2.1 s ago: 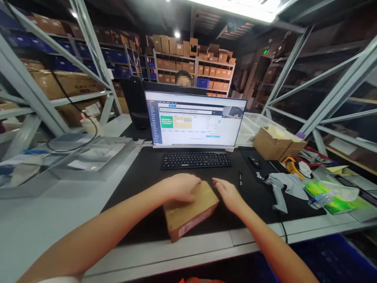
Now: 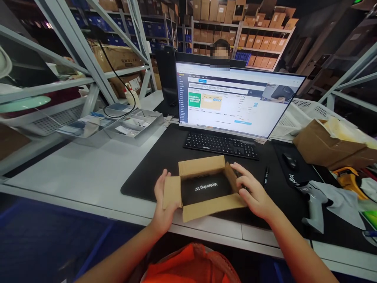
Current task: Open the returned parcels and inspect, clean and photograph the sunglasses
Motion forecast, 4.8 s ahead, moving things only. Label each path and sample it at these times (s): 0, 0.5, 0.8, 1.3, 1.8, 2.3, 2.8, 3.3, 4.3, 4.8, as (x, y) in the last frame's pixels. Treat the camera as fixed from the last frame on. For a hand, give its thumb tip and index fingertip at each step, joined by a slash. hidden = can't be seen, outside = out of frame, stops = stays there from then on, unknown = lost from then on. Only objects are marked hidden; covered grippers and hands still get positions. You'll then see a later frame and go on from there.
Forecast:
small brown cardboard parcel: (205, 189) (211, 180) (212, 184) (228, 184) (211, 184) (205, 186) (200, 186) (197, 181) (153, 132) (143, 169)
black glasses case: (206, 188) (215, 182) hidden hidden hidden (210, 186) (224, 181) (241, 176) (243, 158) (244, 158)
left hand: (174, 195)/(162, 176) (189, 199)/(178, 163) (203, 188)/(196, 147) (237, 158)/(230, 134) (198, 153)/(201, 144) (191, 158)/(201, 164) (190, 154)/(195, 148) (181, 150)/(187, 142) (124, 135)/(137, 127) (131, 194)/(106, 172)
right hand: (237, 190)/(234, 190) (251, 186)/(244, 188) (235, 179)/(223, 174) (240, 177)/(228, 166) unknown

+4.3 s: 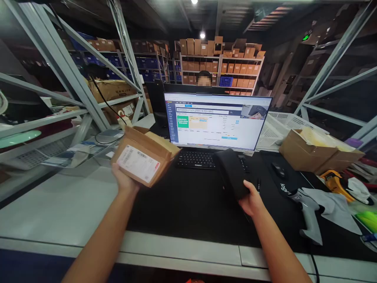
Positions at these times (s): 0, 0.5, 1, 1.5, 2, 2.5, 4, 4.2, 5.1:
small brown cardboard parcel: (144, 156) (134, 196) (101, 185) stops
black glasses case: (232, 173) (234, 173) (226, 174) (222, 196) (215, 196) (209, 197) (206, 196) (209, 196) (203, 205)
left hand: (114, 163)/(129, 153) (119, 226)/(94, 203) (104, 213)/(86, 222) (198, 181)/(206, 176) (193, 188)/(192, 191) (192, 186)/(189, 193) (187, 196)/(186, 198) (199, 198)/(195, 201) (200, 213)/(200, 186)
right hand: (242, 180)/(233, 180) (241, 180)/(236, 175) (234, 184)/(229, 179) (234, 186)/(228, 192) (227, 188)/(226, 187) (216, 197)/(218, 183) (227, 187)/(226, 195) (223, 185)/(227, 197) (201, 202)/(202, 202)

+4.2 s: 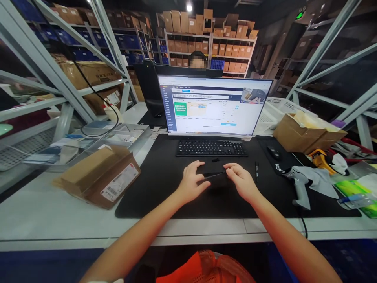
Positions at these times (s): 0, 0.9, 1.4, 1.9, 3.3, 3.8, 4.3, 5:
black glasses case: (214, 179) (207, 188) (212, 184) (204, 175) (178, 166) stops
grey cloth glasses pouch: hidden (205, 181) (245, 163) hidden (223, 173) (234, 181) (227, 176) (228, 175)
left hand: (206, 182)/(201, 185) (206, 195)/(203, 171) (207, 195)/(203, 170) (198, 183)/(196, 163) (227, 161)/(226, 164) (238, 184)/(228, 178) (225, 178)/(217, 177) (227, 176)/(235, 165)
right hand: (229, 168)/(232, 179) (206, 185)/(207, 186) (257, 164)/(251, 161) unknown

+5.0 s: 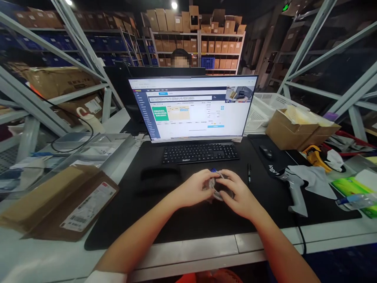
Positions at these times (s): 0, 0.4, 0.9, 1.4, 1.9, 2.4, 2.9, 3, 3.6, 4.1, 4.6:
grey cloth glasses pouch: (216, 186) (225, 179) (174, 173) (158, 171) (153, 169) stops
thin dark-framed sunglasses: hidden (243, 172) (249, 169) (237, 176) (212, 186) (221, 182) (225, 181) (225, 181) (207, 177) (209, 183) (217, 184)
left hand: (212, 191)/(221, 176) (209, 186)/(211, 175) (158, 166)/(155, 170) (152, 156)/(151, 154) (198, 187)/(197, 195) (202, 184)/(202, 188) (224, 194)/(219, 171) (223, 192)/(220, 173) (188, 174)/(199, 163) (197, 176)/(205, 164) (204, 195)/(203, 174)
right hand: (222, 192)/(216, 183) (244, 171)/(242, 171) (271, 164)/(267, 163) (257, 177)/(255, 174) (227, 176)/(226, 176) (241, 166)/(228, 168) (239, 168)/(222, 175) (235, 170)/(219, 177) (233, 178)/(233, 172) (227, 185)/(222, 179) (244, 179)/(239, 174)

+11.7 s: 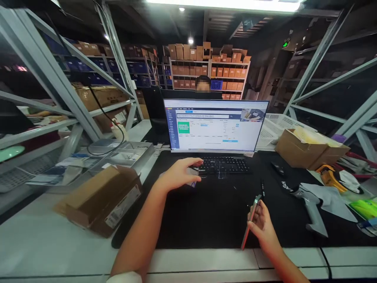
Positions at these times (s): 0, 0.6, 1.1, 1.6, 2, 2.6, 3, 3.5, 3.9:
thin dark-framed sunglasses: (212, 168) (205, 160) stops
smartphone: (251, 222) (247, 208) (243, 211) (243, 210) (243, 209) (244, 211) (243, 211) (255, 205) (269, 216)
left hand: (201, 179)/(203, 161) (195, 172)/(194, 154) (193, 170)/(191, 152) (195, 169)/(191, 152) (196, 169)/(191, 151) (196, 169)/(191, 151) (195, 169)/(192, 152) (194, 167)/(190, 150) (190, 167)/(188, 150)
right hand: (248, 218)/(256, 200) (254, 207)/(249, 204) (249, 216)/(246, 202) (245, 226)/(241, 201) (242, 224)/(245, 217) (249, 214)/(245, 205) (246, 222)/(244, 204) (264, 223)/(255, 201) (278, 218)/(265, 208)

